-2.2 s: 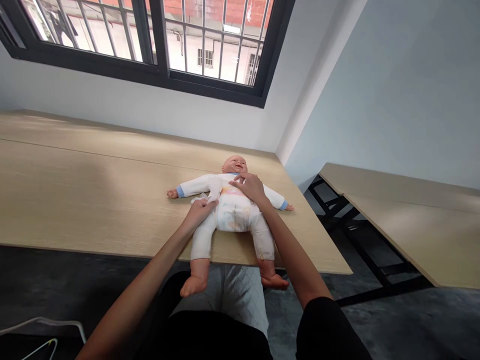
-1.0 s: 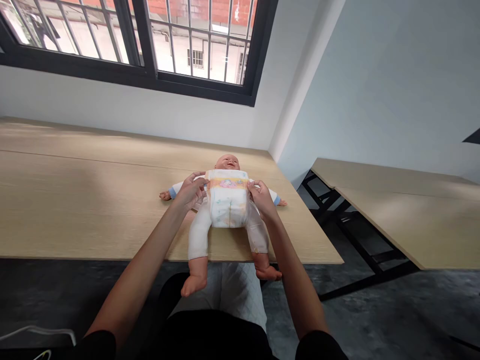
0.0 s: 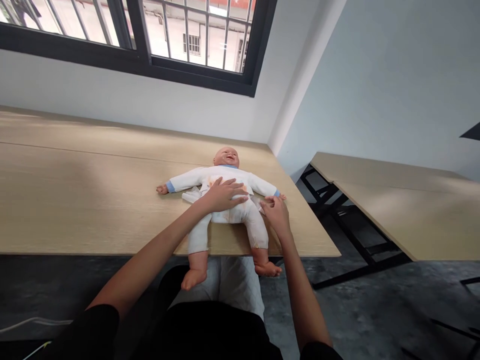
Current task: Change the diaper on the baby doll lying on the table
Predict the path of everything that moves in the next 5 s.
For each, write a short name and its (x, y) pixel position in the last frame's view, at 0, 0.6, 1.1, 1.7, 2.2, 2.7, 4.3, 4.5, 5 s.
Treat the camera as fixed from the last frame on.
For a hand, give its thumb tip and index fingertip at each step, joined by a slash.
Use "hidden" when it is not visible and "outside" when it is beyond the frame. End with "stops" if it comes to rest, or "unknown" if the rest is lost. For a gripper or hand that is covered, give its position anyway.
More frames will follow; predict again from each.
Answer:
left hand: (246, 199)/(247, 196) (245, 205)/(247, 194) (240, 202)/(241, 184) (225, 192)/(225, 194) (190, 203)/(197, 192) (197, 188)/(193, 188) (191, 187)/(186, 194) (205, 187)/(200, 192) (215, 195)/(211, 196)
right hand: (261, 202)/(264, 201) (265, 190)/(269, 196) (234, 188)/(232, 196) (233, 197)/(228, 196) (234, 198)/(229, 196) (235, 198)/(229, 197) (213, 201)/(210, 189) (211, 202)/(208, 191) (211, 202)/(218, 183)

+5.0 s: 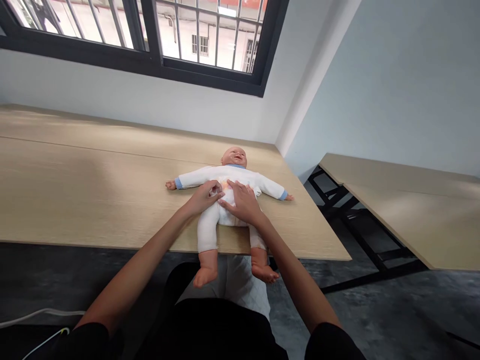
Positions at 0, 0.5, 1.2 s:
left hand: (223, 194)/(220, 195) (225, 198)/(231, 195) (227, 202)/(231, 191)
right hand: (219, 201)/(227, 182) (248, 188)/(248, 176) (245, 199)/(243, 184)

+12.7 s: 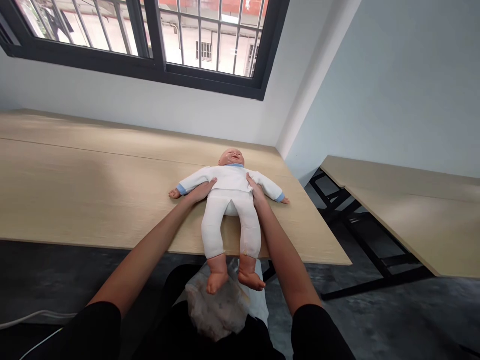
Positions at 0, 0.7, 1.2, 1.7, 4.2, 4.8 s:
white printed diaper: (217, 305) (217, 305) (217, 305) (217, 305) (234, 302) (229, 304)
left hand: (218, 178)/(220, 182) (224, 261)/(216, 229) (227, 288)/(236, 250) (224, 283)/(226, 245) (222, 224)/(228, 214) (230, 253)/(224, 243)
right hand: (245, 171)/(241, 179) (248, 258)/(258, 230) (239, 252)/(257, 228) (244, 248)/(255, 228) (259, 248)/(242, 246) (257, 252)/(245, 240)

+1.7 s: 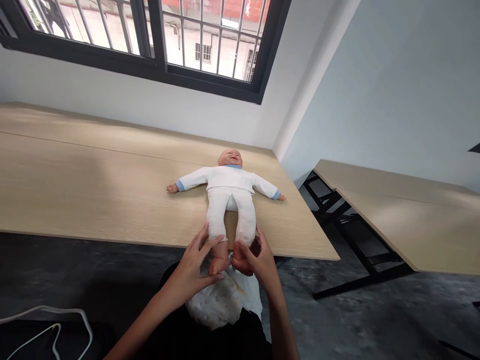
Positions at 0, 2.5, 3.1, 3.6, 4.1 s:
white printed diaper: (221, 298) (233, 287) (227, 291) (234, 288) (339, 286)
left hand: (221, 275)/(224, 239) (222, 216)/(227, 209) (229, 244)/(223, 235) (174, 196)/(167, 201) (209, 229)/(207, 225)
right hand: (241, 242)/(251, 224) (255, 239)/(239, 239) (253, 243)/(242, 234) (260, 241)/(249, 236) (294, 234)/(281, 226)

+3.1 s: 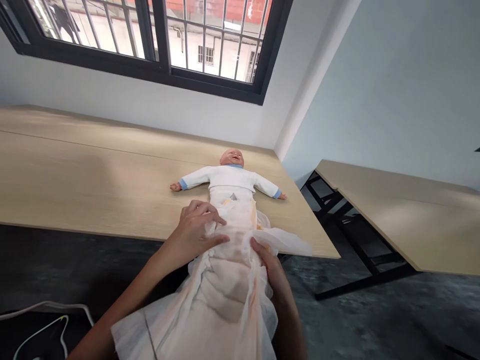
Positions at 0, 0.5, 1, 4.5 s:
white printed diaper: (227, 280) (234, 277) (334, 276) hidden
left hand: (229, 238)/(224, 230) (177, 192)/(171, 198) (210, 224)/(208, 222) (223, 211)/(241, 218)
right hand: (253, 238)/(243, 230) (260, 236)/(249, 232) (293, 230)/(280, 222) unknown

